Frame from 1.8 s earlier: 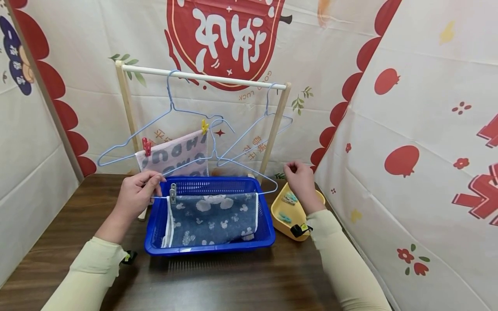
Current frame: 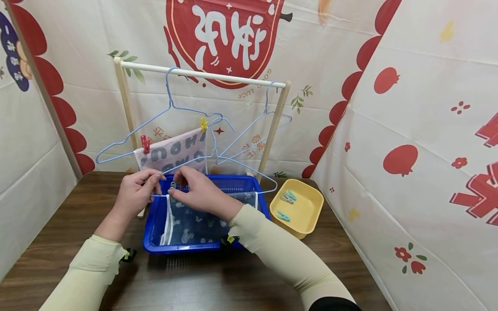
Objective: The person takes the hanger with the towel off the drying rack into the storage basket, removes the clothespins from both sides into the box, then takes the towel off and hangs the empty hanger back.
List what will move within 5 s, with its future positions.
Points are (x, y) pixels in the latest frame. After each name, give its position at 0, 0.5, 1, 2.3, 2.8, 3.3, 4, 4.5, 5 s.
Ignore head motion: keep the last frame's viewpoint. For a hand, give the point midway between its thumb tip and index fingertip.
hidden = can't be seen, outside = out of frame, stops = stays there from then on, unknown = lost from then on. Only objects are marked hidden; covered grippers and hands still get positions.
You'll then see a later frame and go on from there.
gray clothespin: (173, 187) (172, 186) (172, 196) (174, 194) (174, 194) (173, 193) (175, 191) (196, 188) (239, 180)
right hand: (180, 186) (179, 188) (178, 190) (182, 187) (181, 189) (181, 187) (184, 186) (206, 183) (251, 175)

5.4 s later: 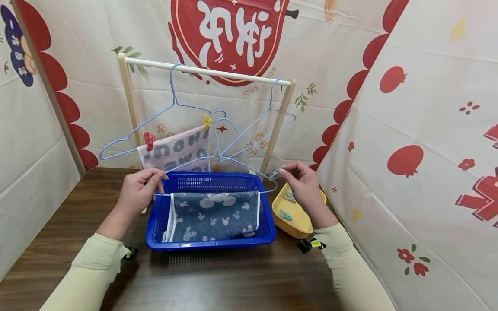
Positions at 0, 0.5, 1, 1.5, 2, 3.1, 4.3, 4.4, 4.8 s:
gray clothespin: (275, 175) (285, 178) (286, 182) (286, 191) (285, 199) hidden hidden hidden (287, 204)
right hand: (288, 170) (296, 173) (293, 182) (292, 194) (292, 201) (293, 202) (269, 175) (259, 180) (234, 193)

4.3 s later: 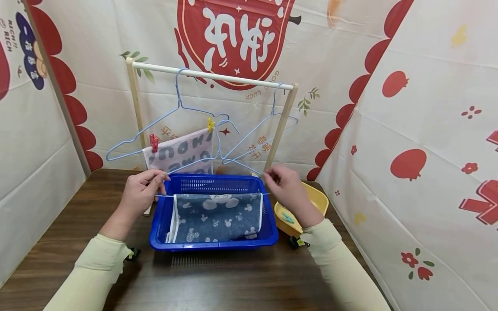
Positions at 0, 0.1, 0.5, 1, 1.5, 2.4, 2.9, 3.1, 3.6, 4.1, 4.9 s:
blue Mickey-print towel: (216, 218) (216, 218) (216, 218) (216, 219) (216, 218) (213, 215) (212, 211) (212, 210) (214, 207) (214, 205) (214, 201)
right hand: (271, 177) (262, 182) (237, 195) (228, 200) (228, 199) (228, 191) (229, 187) (229, 186) (230, 182) (232, 179) (234, 175)

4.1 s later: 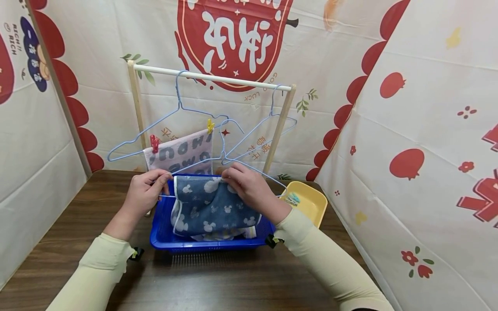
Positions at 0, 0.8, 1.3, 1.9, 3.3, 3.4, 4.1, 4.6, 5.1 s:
blue Mickey-print towel: (213, 205) (213, 200) (213, 197) (214, 193) (226, 186) (226, 185) (229, 179) (222, 183) (210, 201)
right hand: (231, 179) (233, 175) (236, 172) (241, 167) (260, 154) (261, 153) (274, 144) (263, 149) (230, 174)

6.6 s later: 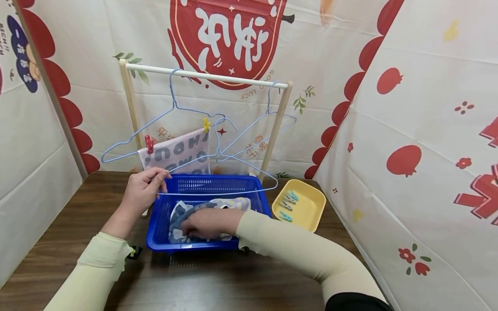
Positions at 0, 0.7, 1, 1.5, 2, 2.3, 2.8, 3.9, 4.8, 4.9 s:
blue Mickey-print towel: (185, 218) (199, 220) stops
light blue wire hanger: (218, 155) (218, 154) (217, 153) (214, 154) (202, 144) (180, 126) (170, 94) (236, 100) (244, 114) (244, 113)
left hand: (175, 176) (173, 176) (172, 176) (168, 176) (151, 173) (128, 162) (121, 140) (197, 128) (210, 146) (211, 147)
right hand: (195, 236) (236, 211) (262, 200) (271, 200) stops

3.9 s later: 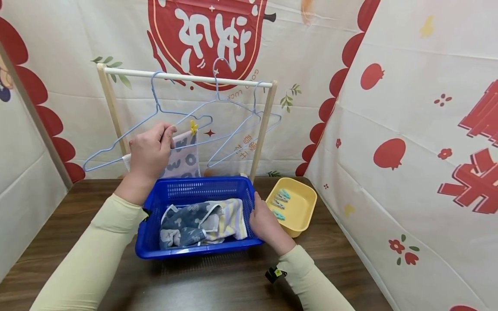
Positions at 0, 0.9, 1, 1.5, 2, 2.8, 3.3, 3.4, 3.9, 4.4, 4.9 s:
light blue wire hanger: (218, 101) (228, 115) stops
light blue wire hanger: (159, 111) (159, 111) (159, 111) (159, 111) (159, 111) (160, 112) (161, 112) (160, 111) (144, 99) (132, 104) (135, 105)
pink letter-print towel: (177, 161) (177, 161) (177, 161) (177, 161) (177, 161) (166, 163) (165, 164) (166, 163) (168, 157) (163, 162) (169, 176)
red clothespin: (134, 149) (134, 149) (134, 149) (134, 149) (134, 149) (136, 152) (137, 151) (137, 150) (127, 147) (114, 156) (113, 161)
yellow clothespin: (194, 127) (194, 127) (194, 127) (194, 127) (194, 127) (195, 128) (195, 128) (196, 127) (194, 114) (197, 125) (207, 134)
left hand: (182, 131) (196, 149) (197, 149) (153, 137) (120, 141) (125, 150) (126, 149) (125, 149) (111, 145) (96, 152) (95, 155)

